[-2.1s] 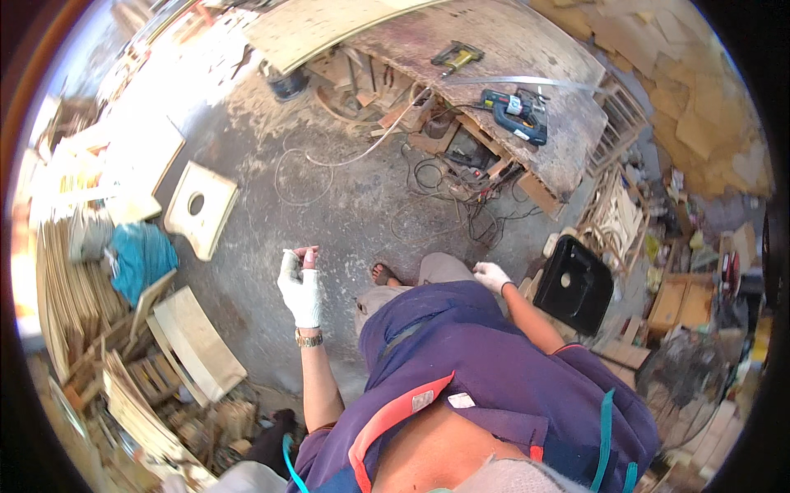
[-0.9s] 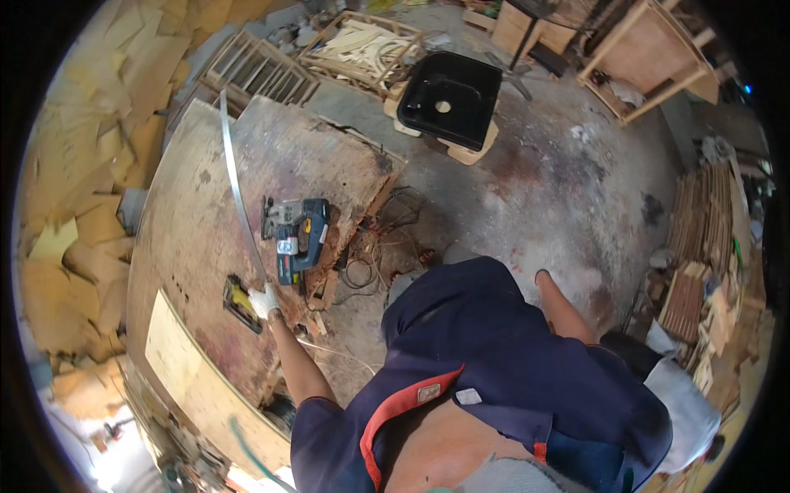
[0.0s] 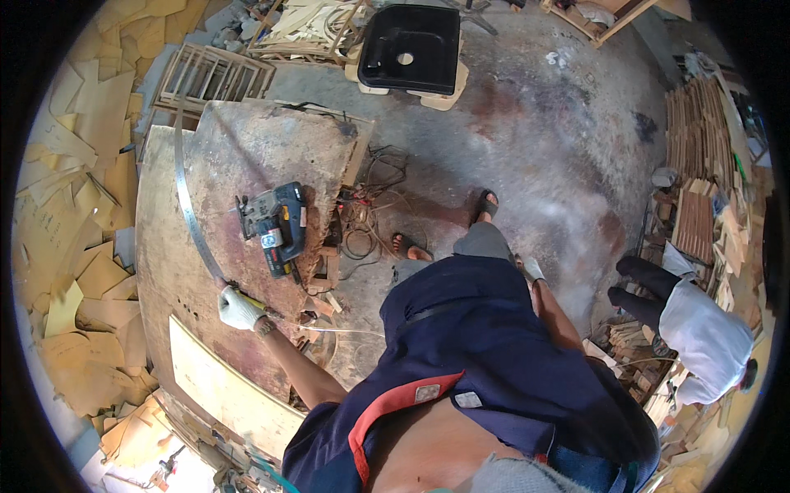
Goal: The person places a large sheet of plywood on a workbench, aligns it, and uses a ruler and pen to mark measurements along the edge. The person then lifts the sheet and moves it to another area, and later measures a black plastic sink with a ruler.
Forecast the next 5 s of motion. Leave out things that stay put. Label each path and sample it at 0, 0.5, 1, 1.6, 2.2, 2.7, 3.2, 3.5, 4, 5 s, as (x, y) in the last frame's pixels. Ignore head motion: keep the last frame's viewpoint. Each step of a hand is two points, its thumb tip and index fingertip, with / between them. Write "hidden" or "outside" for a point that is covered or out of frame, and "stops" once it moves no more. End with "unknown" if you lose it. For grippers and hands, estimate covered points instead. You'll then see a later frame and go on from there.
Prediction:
long steel ruler: (184, 197) (467, 114) (590, 133) (506, 78) (486, 46) (474, 16) (462, 39) (476, 58) (511, 95) (523, 117)
left hand: (222, 279)/(240, 288) (402, 242)/(413, 252) (460, 194)/(453, 208) (484, 96)/(479, 116) (481, 129)/(481, 150) (496, 111)/(498, 123) (480, 107)/(478, 120) (496, 114)/(499, 129) (518, 116)/(520, 132) (526, 134)/(529, 145)
right hand: (515, 261)/(517, 263) (568, 185)/(561, 189) (635, 106)/(624, 107) (555, 16)/(547, 22) (477, 8)/(475, 14) (467, 12)/(468, 15) (465, 19)/(468, 19) (475, 30)/(477, 29) (497, 34)/(497, 32) (490, 36)/(490, 33)

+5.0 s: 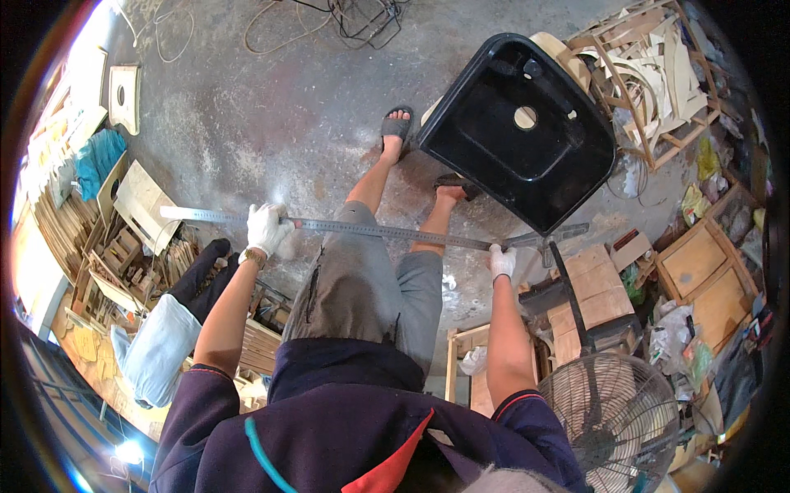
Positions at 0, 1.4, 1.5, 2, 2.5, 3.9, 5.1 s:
long steel ruler: (328, 227) (439, 174) (444, 167) (457, 155) (462, 144) (414, 96) (426, 92)
left hand: (297, 223)/(281, 220) (360, 142)/(363, 132) (366, 134)/(368, 124) (379, 113)/(386, 104) (385, 89)/(389, 83) (408, 94)/(406, 93) (417, 100)/(412, 99)
right hand: (493, 245)/(501, 247) (532, 225)/(533, 223) (538, 221)/(539, 218) (554, 216)/(549, 210) (559, 215)/(551, 212) (564, 217)/(566, 217) (576, 226)/(578, 224)

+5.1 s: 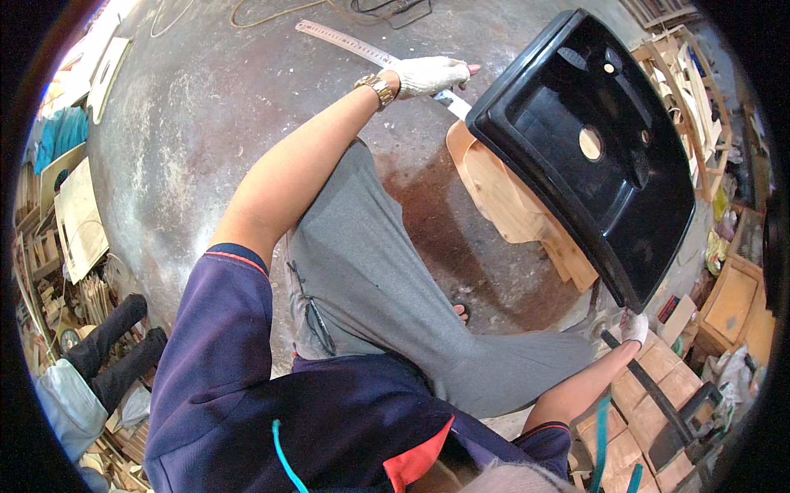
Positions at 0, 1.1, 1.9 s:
left hand: (479, 73)/(458, 88) (478, 62)/(459, 86) (478, 56)/(457, 87)

